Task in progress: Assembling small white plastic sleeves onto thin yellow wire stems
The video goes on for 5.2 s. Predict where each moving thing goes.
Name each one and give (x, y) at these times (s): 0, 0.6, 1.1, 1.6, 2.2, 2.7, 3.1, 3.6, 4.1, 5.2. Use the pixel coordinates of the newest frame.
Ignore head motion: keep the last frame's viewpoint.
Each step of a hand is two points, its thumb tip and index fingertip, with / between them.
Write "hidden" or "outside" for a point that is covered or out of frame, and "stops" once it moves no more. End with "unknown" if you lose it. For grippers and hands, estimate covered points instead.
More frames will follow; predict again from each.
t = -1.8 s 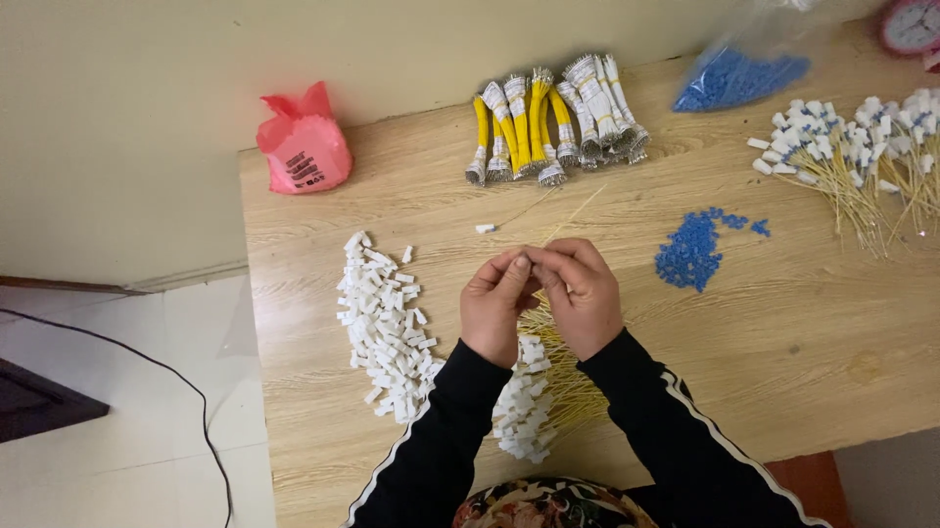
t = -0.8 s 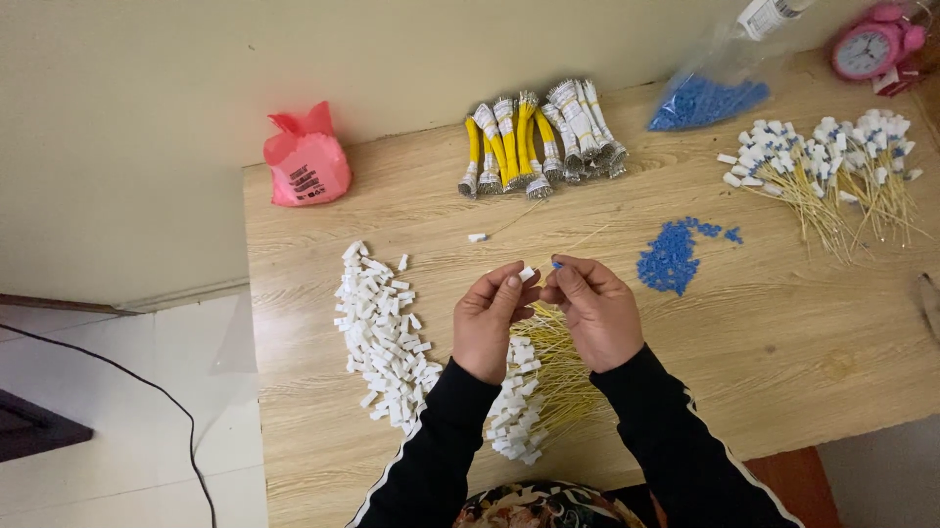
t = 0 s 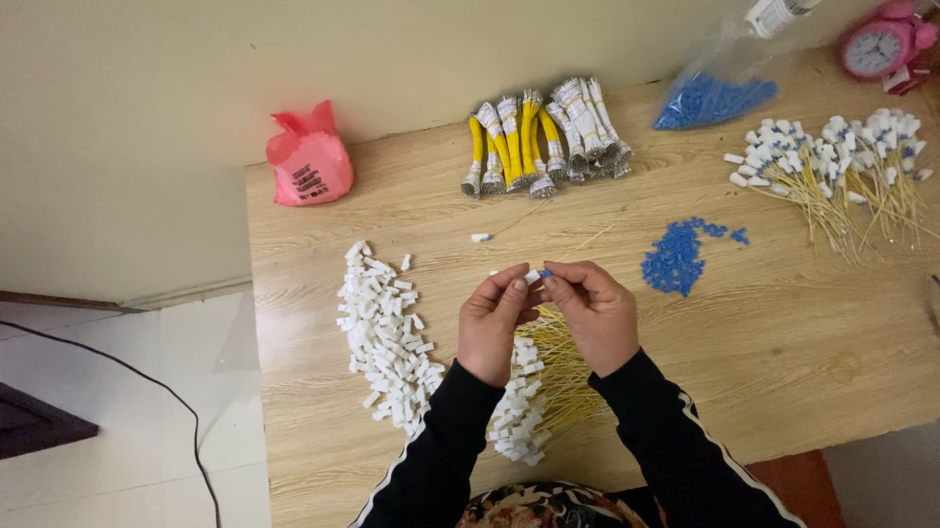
white connector with yellow wires: (533, 276) (539, 278) (543, 280) (542, 276) (543, 257) (494, 218) (476, 224) stops
white connector with yellow wires: hidden hidden hidden hidden hidden hidden hidden hidden (501, 268) (538, 277)
small blue plastic clip: hidden hidden hidden hidden hidden hidden hidden hidden (579, 275) (541, 278)
left hand: (521, 281)/(527, 267) (529, 285)/(532, 268) (536, 289)/(538, 270) (536, 289)/(537, 272) (524, 279)/(529, 264) (474, 243)/(477, 236) (498, 273)/(498, 258) (502, 287)/(505, 277) (511, 277)/(504, 260) (531, 289)/(519, 278)
right hand: (549, 281)/(549, 268) (554, 277)/(555, 267) (553, 278)/(554, 267) (554, 274)/(551, 268) (543, 277)/(541, 268) (636, 265)/(642, 256) (644, 254)/(651, 254) (612, 255)/(605, 247) (576, 283)/(581, 271) (551, 283)/(545, 268)

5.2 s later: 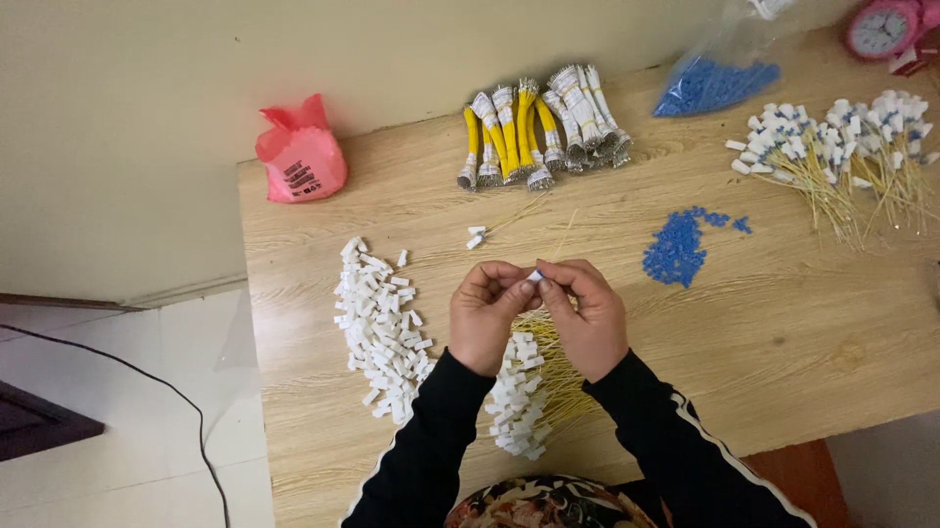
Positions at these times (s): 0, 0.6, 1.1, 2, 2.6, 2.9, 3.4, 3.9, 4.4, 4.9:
white connector with yellow wires: (535, 276) (484, 245) (476, 243) (460, 238) stops
white connector with yellow wires: hidden hidden hidden hidden (524, 278) (533, 288) (529, 280) (494, 247) (466, 246) (466, 246)
left hand: (529, 285)/(517, 274) (480, 260)/(481, 251) (487, 263)/(489, 249) (513, 301)/(512, 294) (529, 290)/(525, 270) (542, 298)/(538, 278) (524, 287)/(528, 272) (496, 252)/(495, 243) (501, 287)/(506, 270) (528, 316)/(529, 302)
right hand: (549, 280)/(542, 264) (612, 247)/(619, 233) (656, 229)/(662, 230) (611, 278)/(604, 270) (544, 277)/(542, 266) (546, 280)/(544, 270) (542, 284)/(532, 267) (592, 250)/(587, 237) (650, 249)/(654, 246) (628, 256)/(639, 251)

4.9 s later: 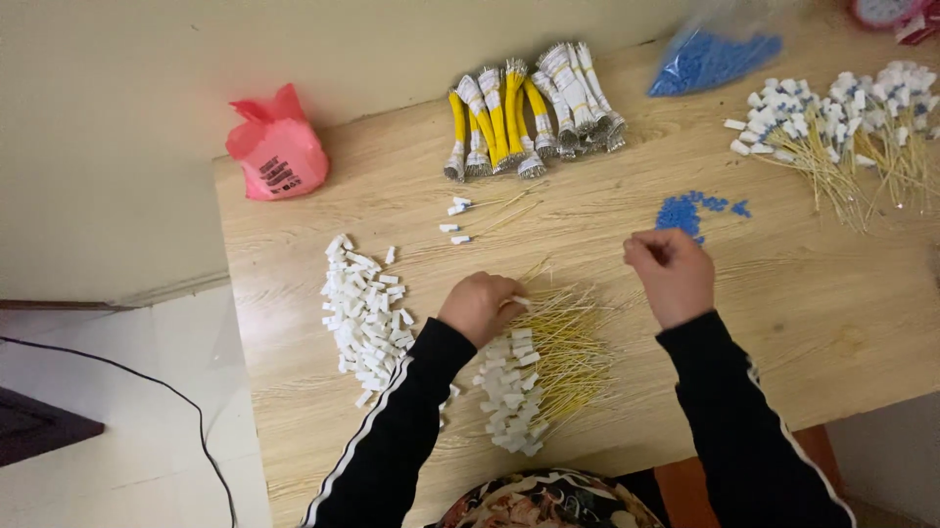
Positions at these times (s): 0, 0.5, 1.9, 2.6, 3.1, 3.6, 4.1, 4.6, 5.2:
white connector with yellow wires: (519, 301) (548, 283) (533, 283) (542, 289) (535, 281) (485, 237) (458, 239) stops
small blue plastic clip: hidden (592, 276) (570, 284) (553, 288) (539, 275) hidden hidden hidden hidden
left hand: (525, 311)/(526, 297) (549, 291)/(544, 274) (530, 292)/(528, 276) (545, 301)/(539, 280) (530, 287)/(531, 275) (480, 243)/(478, 238) (489, 281)/(489, 269) (462, 302)/(474, 291) (463, 296)/(464, 285)
right hand: (628, 248)/(638, 242) (601, 283)/(600, 275) (569, 285)/(572, 281) (561, 286)/(560, 279) (554, 288)/(549, 278) (581, 251)/(584, 241) (638, 249)/(653, 244) (647, 249)/(659, 242) (650, 250)/(657, 243)

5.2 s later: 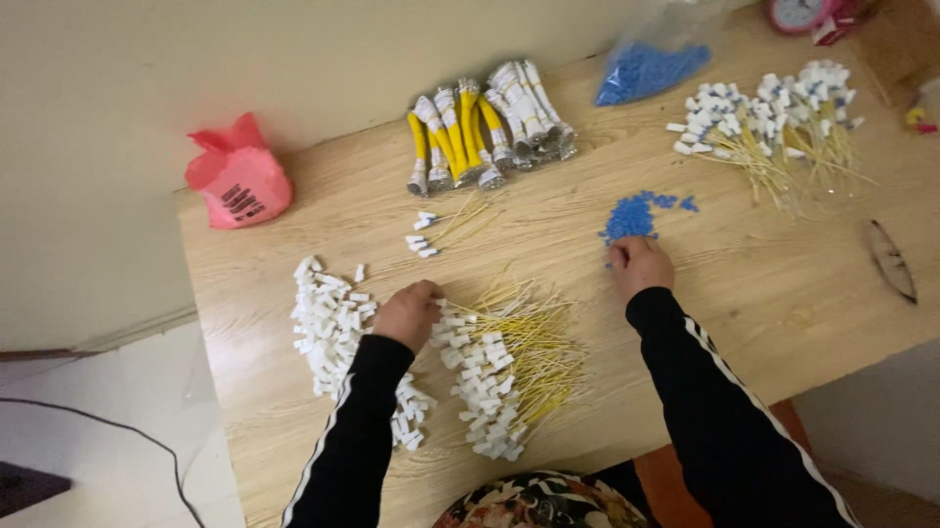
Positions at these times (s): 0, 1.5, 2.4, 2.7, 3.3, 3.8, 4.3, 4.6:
white connector with yellow wires: (439, 302) (498, 289) (494, 288) (497, 293) (494, 289) (462, 251) (430, 259) (430, 259)
left hand: (437, 309)/(437, 297) (491, 298)/(491, 287) (486, 295)/(488, 285) (493, 302)/(491, 288) (488, 297)/(489, 286) (456, 254)/(458, 254) (446, 285)/(443, 272) (431, 326)/(435, 308)
right hand: (613, 250)/(619, 243) (511, 288)/(514, 276) (523, 288)/(523, 287) (509, 288)/(517, 290) (515, 283)/(503, 289) (524, 259)/(522, 253) (604, 228)/(615, 230) (596, 230)/(605, 228)

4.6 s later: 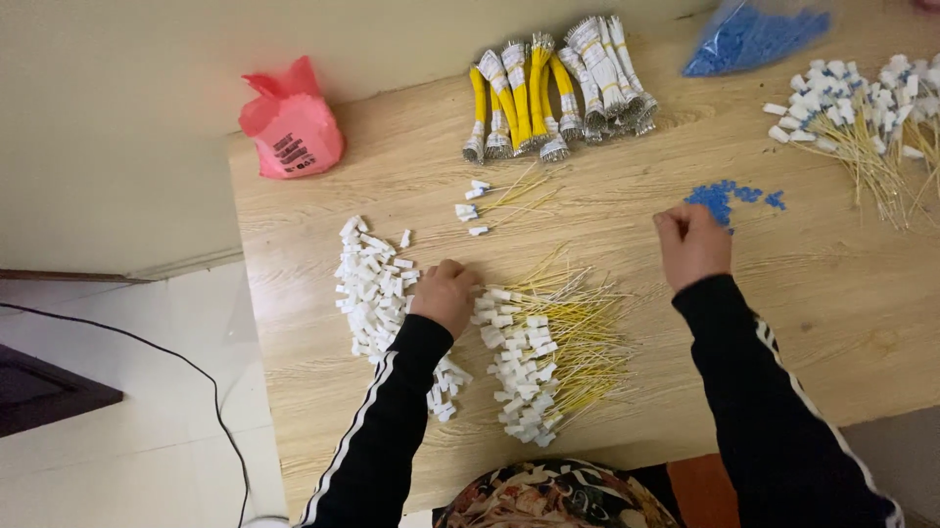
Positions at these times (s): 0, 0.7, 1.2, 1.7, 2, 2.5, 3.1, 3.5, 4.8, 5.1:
white connector with yellow wires: hidden (516, 290) (546, 297) (549, 295) (542, 292) (553, 302) (551, 272) (488, 226) (477, 235) (477, 235)
white connector with yellow wires: hidden hidden hidden hidden hidden hidden hidden hidden (532, 287) (558, 292)
left hand: (470, 299)/(475, 281) (523, 289)/(515, 265) (545, 297)/(536, 269) (546, 292)/(540, 267) (546, 296)/(539, 269) (553, 300)/(548, 276) (541, 277)/(538, 260) (488, 235)/(484, 225) (541, 299)/(532, 274) (554, 305)/(551, 285)
right hand: (659, 218)/(669, 218) (573, 290)/(574, 277) (574, 283)/(571, 270) (575, 285)/(569, 275) (577, 282)/(581, 281) (575, 275)/(572, 281) (558, 266)/(553, 272) (663, 238)/(677, 228) (584, 300)/(590, 286) (568, 286)/(572, 275)

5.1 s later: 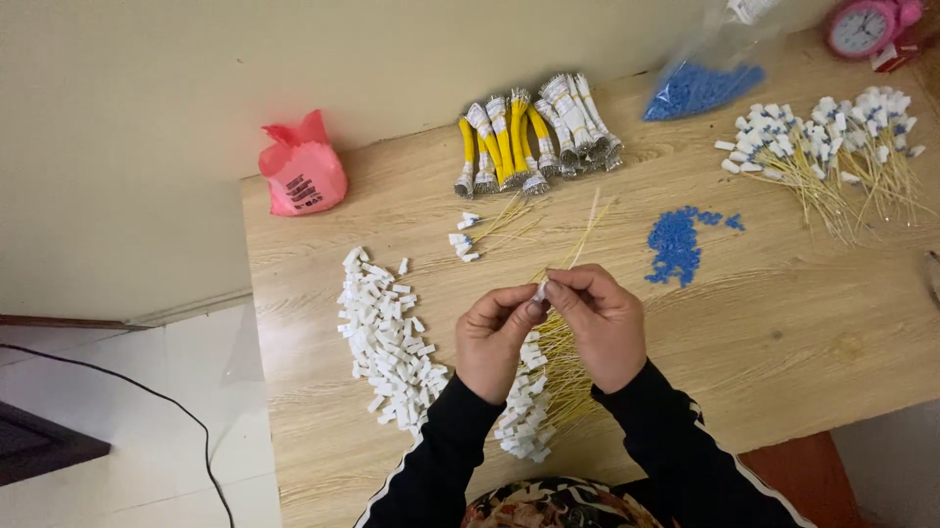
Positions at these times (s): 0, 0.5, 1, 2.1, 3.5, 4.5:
white connector with yellow wires: (540, 292) (527, 288) (518, 283) hidden hidden hidden
white connector with yellow wires: hidden hidden hidden (510, 308) (528, 287) (527, 280)
left hand: (538, 305)/(535, 289) (521, 298)/(519, 286) (515, 293)/(512, 282) (505, 316)/(502, 304) (531, 296)/(527, 276) (518, 289)/(519, 272)
right hand: (548, 284)/(552, 275) (542, 287)/(536, 273) (532, 289)/(521, 271) (665, 262)/(665, 256) (537, 278)/(538, 274) (550, 276)/(539, 267)

